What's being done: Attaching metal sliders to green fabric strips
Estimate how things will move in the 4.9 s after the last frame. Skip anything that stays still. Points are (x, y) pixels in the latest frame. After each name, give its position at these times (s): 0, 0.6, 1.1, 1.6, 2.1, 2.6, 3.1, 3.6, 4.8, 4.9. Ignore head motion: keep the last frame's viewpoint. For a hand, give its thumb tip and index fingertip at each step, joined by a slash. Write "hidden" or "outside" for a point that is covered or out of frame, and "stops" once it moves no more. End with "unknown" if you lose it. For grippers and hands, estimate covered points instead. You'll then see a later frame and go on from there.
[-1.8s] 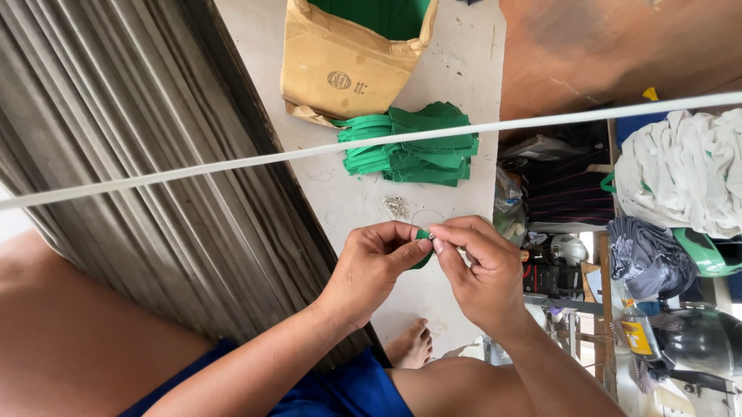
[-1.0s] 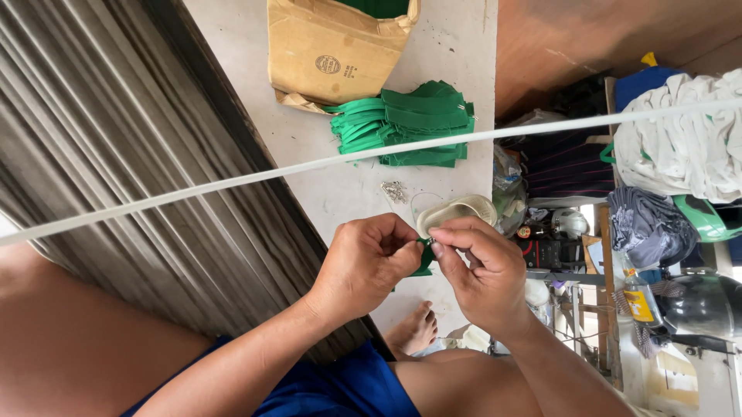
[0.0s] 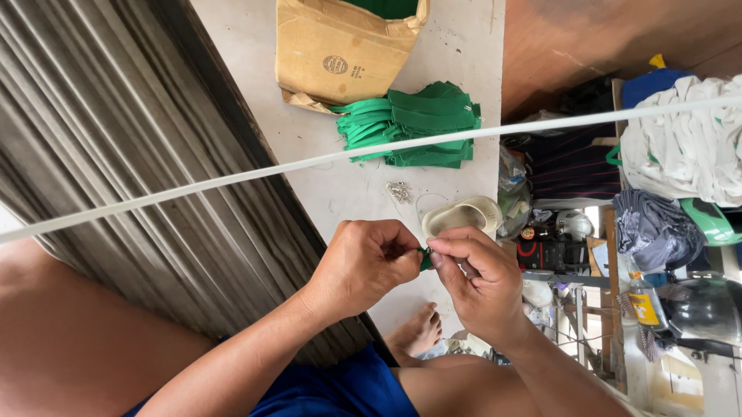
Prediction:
green fabric zipper strip: (425, 259) (427, 263) (421, 250) (396, 245) (412, 221) (409, 223) (411, 228) (408, 237) (431, 229) (451, 229)
small metal zipper slider: (428, 249) (426, 252) (425, 241) (411, 218) (412, 206) (419, 212) (422, 217) (422, 218) (499, 188) (537, 184)
left hand: (413, 254)/(414, 260) (411, 263)/(419, 266) (413, 246)/(412, 250) (403, 224)/(406, 224) (405, 213)/(407, 214) (410, 224)/(413, 218) (412, 228)/(414, 219) (418, 226)/(414, 217) (432, 241)/(428, 216) (412, 239)/(411, 216)
right hand: (433, 250)/(427, 245) (440, 256)/(428, 250) (433, 240)/(428, 234) (417, 219)/(412, 215) (423, 209)/(417, 201) (433, 209)/(420, 197) (430, 213)/(420, 197) (434, 223)/(432, 205) (511, 189)/(510, 172) (546, 190)/(547, 171)

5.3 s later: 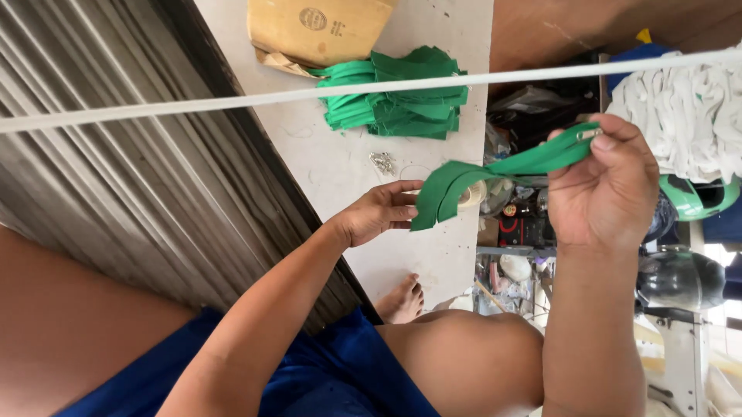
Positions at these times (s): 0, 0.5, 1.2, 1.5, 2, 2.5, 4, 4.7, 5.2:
green fabric zipper strip: (481, 174) (473, 171) (468, 164) (456, 177) (412, 192) (412, 201) (402, 206) (411, 187) (408, 180)
small metal zipper slider: (588, 134) (568, 115) (569, 111) (540, 122) (449, 163) (446, 169) (425, 198) (416, 190) (422, 180)
left hand: (415, 213)/(426, 186) (431, 230)/(437, 226) (428, 232)/(433, 222) (408, 214)/(393, 165) (437, 173)/(439, 168) (439, 176)/(439, 184) (412, 203)/(404, 211) (405, 195)/(401, 203) (412, 187)/(414, 195)
right hand: (593, 145)/(601, 125) (572, 126)/(583, 108) (575, 121)/(583, 105) (546, 130)/(551, 113) (459, 163)/(454, 154) (454, 167)/(448, 160) (433, 206)/(423, 193) (427, 203)/(429, 177) (436, 183)/(430, 178)

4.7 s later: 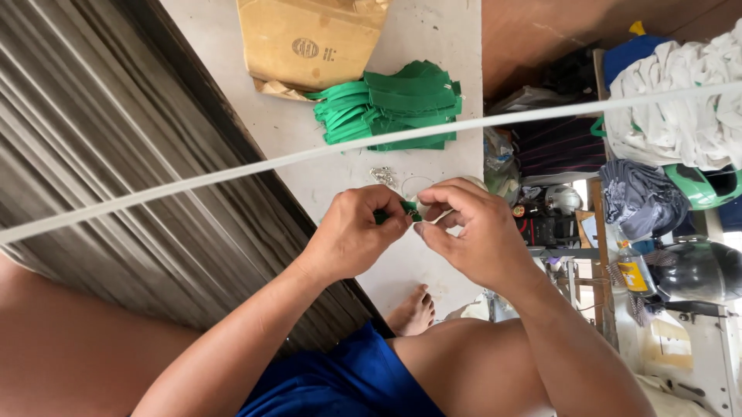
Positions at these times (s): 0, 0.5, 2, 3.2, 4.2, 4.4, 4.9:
green fabric zipper strip: (406, 211) (402, 205) (405, 223) (335, 212) (403, 230) (401, 231) (412, 230)
small metal zipper slider: (412, 213) (416, 204) hidden hidden (400, 233) (401, 236) (407, 237)
left hand: (401, 219)/(398, 227) (407, 212)/(410, 220) (401, 228)/(393, 237) (398, 243)/(388, 253) (395, 240)/(389, 246) (397, 242)/(389, 251) (404, 242)/(392, 248)
right hand: (423, 225)/(423, 200) (430, 206)/(424, 202) (423, 222)/(417, 211) (408, 246)/(413, 247) (416, 241)/(413, 236) (414, 241)/(417, 247) (419, 228)/(424, 232)

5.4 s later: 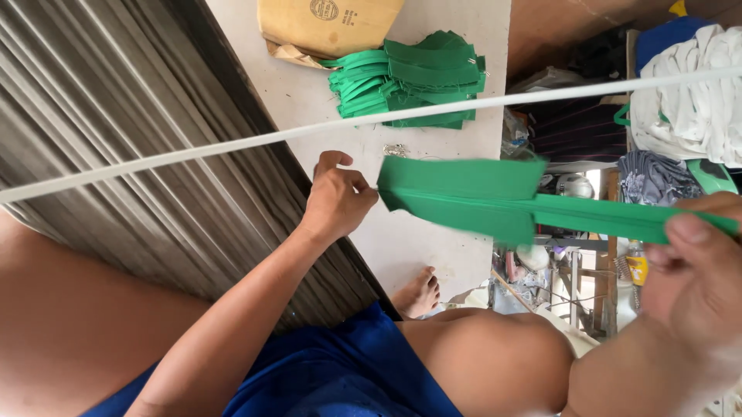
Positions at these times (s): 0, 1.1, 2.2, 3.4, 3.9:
green fabric zipper strip: (510, 206) (435, 86) (443, 64) stops
left hand: (367, 192)/(369, 200) (218, 58)/outside (231, 27)/(207, 29) (237, 43)/(210, 45) (247, 28)/(227, 30)
right hand: (683, 227)/(687, 233) (505, 82)/(507, 80) outside outside outside

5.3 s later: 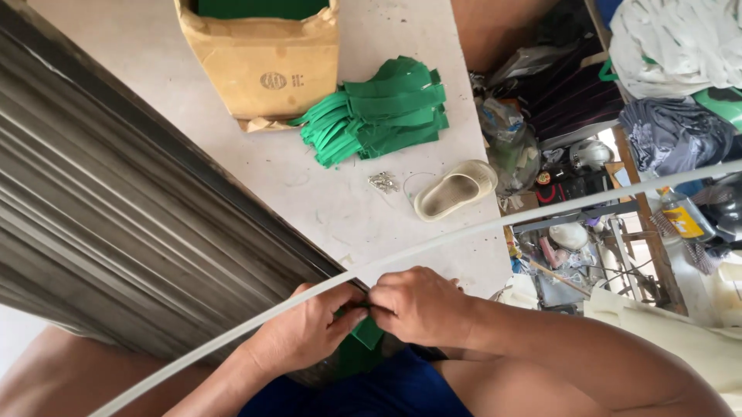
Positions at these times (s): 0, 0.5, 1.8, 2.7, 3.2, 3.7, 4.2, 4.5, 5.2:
green fabric zipper strip: (362, 336) (339, 317) (330, 293) (346, 326) (397, 299) (390, 280) (385, 275) (390, 273) (394, 281)
small metal zipper slider: hidden hidden (397, 172) (439, 253) (433, 268) (411, 262) (401, 266) stops
left hand: (362, 313)/(362, 307) (316, 262)/(321, 267) (310, 232)/(310, 231) (406, 257)/(409, 251) (410, 278)/(414, 282) (396, 278)/(404, 274) (395, 274)/(406, 264) (390, 272)/(406, 261) (397, 282)/(414, 266)
right hand: (373, 308)/(388, 310) (329, 257)/(337, 268) (398, 173)/(399, 170) (448, 259)/(442, 239) (446, 265)/(435, 265) (418, 260)/(413, 257) (405, 264)/(387, 254) (429, 265)/(399, 243) (407, 265)/(409, 259)

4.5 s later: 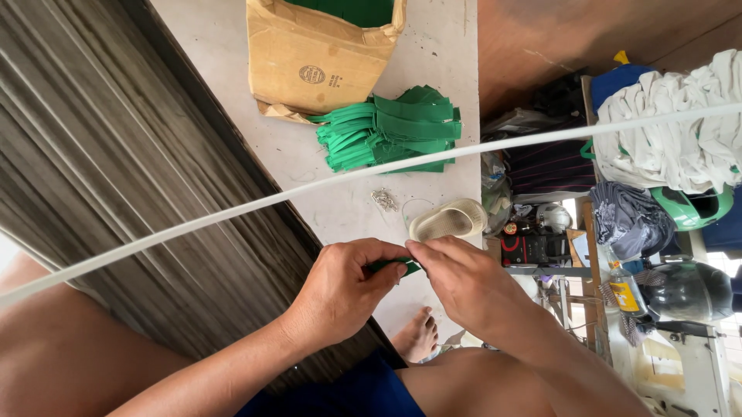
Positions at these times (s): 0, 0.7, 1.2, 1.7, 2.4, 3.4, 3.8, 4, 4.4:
green fabric zipper strip: (397, 268) (403, 275) (404, 278) (407, 274) (409, 271) (408, 265) (409, 270) (411, 276) (413, 281)
left hand: (400, 266)/(414, 259) (405, 277)/(422, 266) (410, 270)/(410, 280) (413, 272)/(413, 284) (411, 272)/(412, 282) (408, 257)/(411, 261) (404, 264)/(403, 273) (410, 270)/(408, 280) (413, 278)/(413, 286)
right hand: (433, 268)/(410, 242) (420, 262)/(421, 257) (427, 261)/(427, 262) (428, 259)/(435, 272) (424, 262)/(433, 274) (421, 256)/(420, 250) (423, 264)/(422, 260) (429, 269)/(424, 267) (428, 273)/(422, 273)

